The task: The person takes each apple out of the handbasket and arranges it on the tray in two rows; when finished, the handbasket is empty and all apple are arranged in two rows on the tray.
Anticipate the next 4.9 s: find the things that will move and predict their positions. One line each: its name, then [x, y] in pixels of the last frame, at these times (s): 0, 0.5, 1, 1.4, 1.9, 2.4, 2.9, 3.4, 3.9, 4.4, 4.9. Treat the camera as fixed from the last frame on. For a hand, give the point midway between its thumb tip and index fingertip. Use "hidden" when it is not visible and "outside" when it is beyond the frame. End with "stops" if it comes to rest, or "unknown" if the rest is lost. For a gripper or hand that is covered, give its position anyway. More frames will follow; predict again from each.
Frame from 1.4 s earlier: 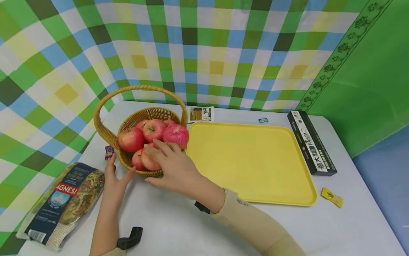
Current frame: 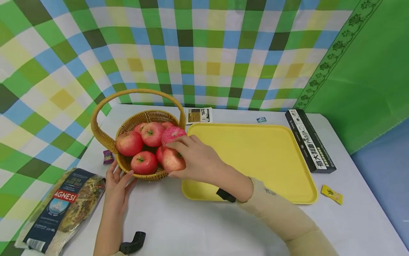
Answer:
red-yellow apple: [173, 159] [202, 136] [199, 133] stops
mottled pink apple: [174, 137] [174, 137] [174, 137] [174, 137] [174, 137] [174, 137] [174, 140] [182, 138] [220, 131] [232, 133] [230, 133]
right hand: [171, 161] [201, 136] [198, 131] [197, 130] [199, 128] [184, 136] [178, 137] [187, 136] [224, 129] [237, 131] [235, 131]

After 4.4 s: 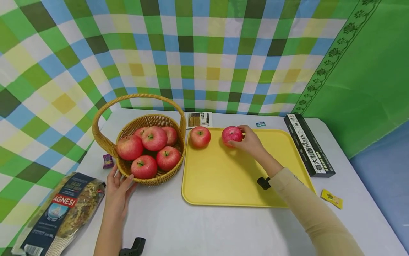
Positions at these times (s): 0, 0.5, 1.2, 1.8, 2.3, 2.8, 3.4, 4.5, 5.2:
pinkish red apple: [154, 139] [154, 139] [154, 139] [154, 139] [154, 138] [153, 138] [153, 137] [235, 125] [263, 137]
right hand: [237, 135] [234, 135] [229, 126] [185, 139] [159, 137] [155, 137] [155, 137] [241, 125] [269, 136]

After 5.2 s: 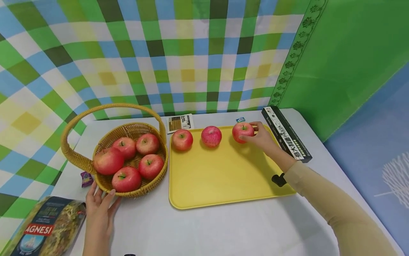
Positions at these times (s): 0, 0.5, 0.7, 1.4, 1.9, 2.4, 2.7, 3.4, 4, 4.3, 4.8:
red apple: [151, 166] [151, 166] [151, 166] [151, 166] [151, 166] [151, 166] [151, 166] [149, 165] [148, 166] [147, 162] [166, 154]
right hand: [249, 130] [246, 132] [246, 132] [246, 132] [221, 132] [176, 146] [154, 158] [146, 164] [146, 165] [145, 161] [165, 155]

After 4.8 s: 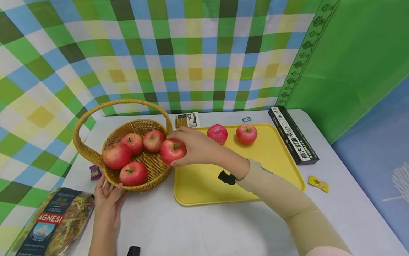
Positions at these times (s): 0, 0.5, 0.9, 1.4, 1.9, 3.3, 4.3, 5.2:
red apple: [173, 151] [236, 141] [270, 124] [271, 132] stops
right hand: [172, 152] [234, 139] [272, 120] [273, 127] [273, 127] [222, 123] [142, 148] [120, 150]

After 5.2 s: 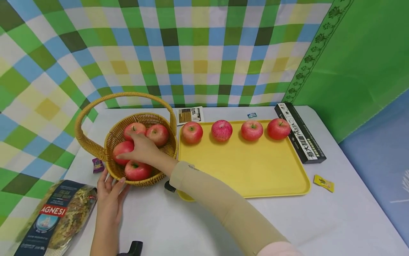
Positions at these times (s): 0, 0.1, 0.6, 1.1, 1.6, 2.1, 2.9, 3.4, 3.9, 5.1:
large red-yellow apple: [125, 152] [125, 152] [124, 151] [125, 147] [134, 142] [179, 144] [195, 158] [200, 160] [194, 163] [194, 162]
right hand: [123, 145] [123, 146] [125, 148] [125, 144] [134, 139] [182, 144] [196, 157] [204, 158] [201, 163] [149, 162]

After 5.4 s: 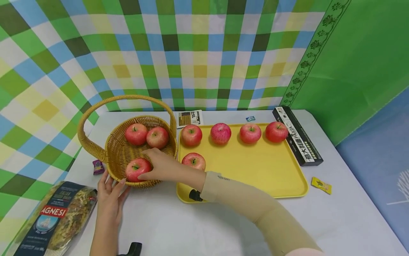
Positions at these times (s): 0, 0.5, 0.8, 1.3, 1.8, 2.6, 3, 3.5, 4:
red apple with green stem: [138, 170] [137, 170] [137, 170] [137, 168] [144, 160] [219, 152] [229, 160] stops
right hand: [142, 165] [137, 170] [138, 171] [137, 167] [145, 158] [223, 151] [232, 159] stops

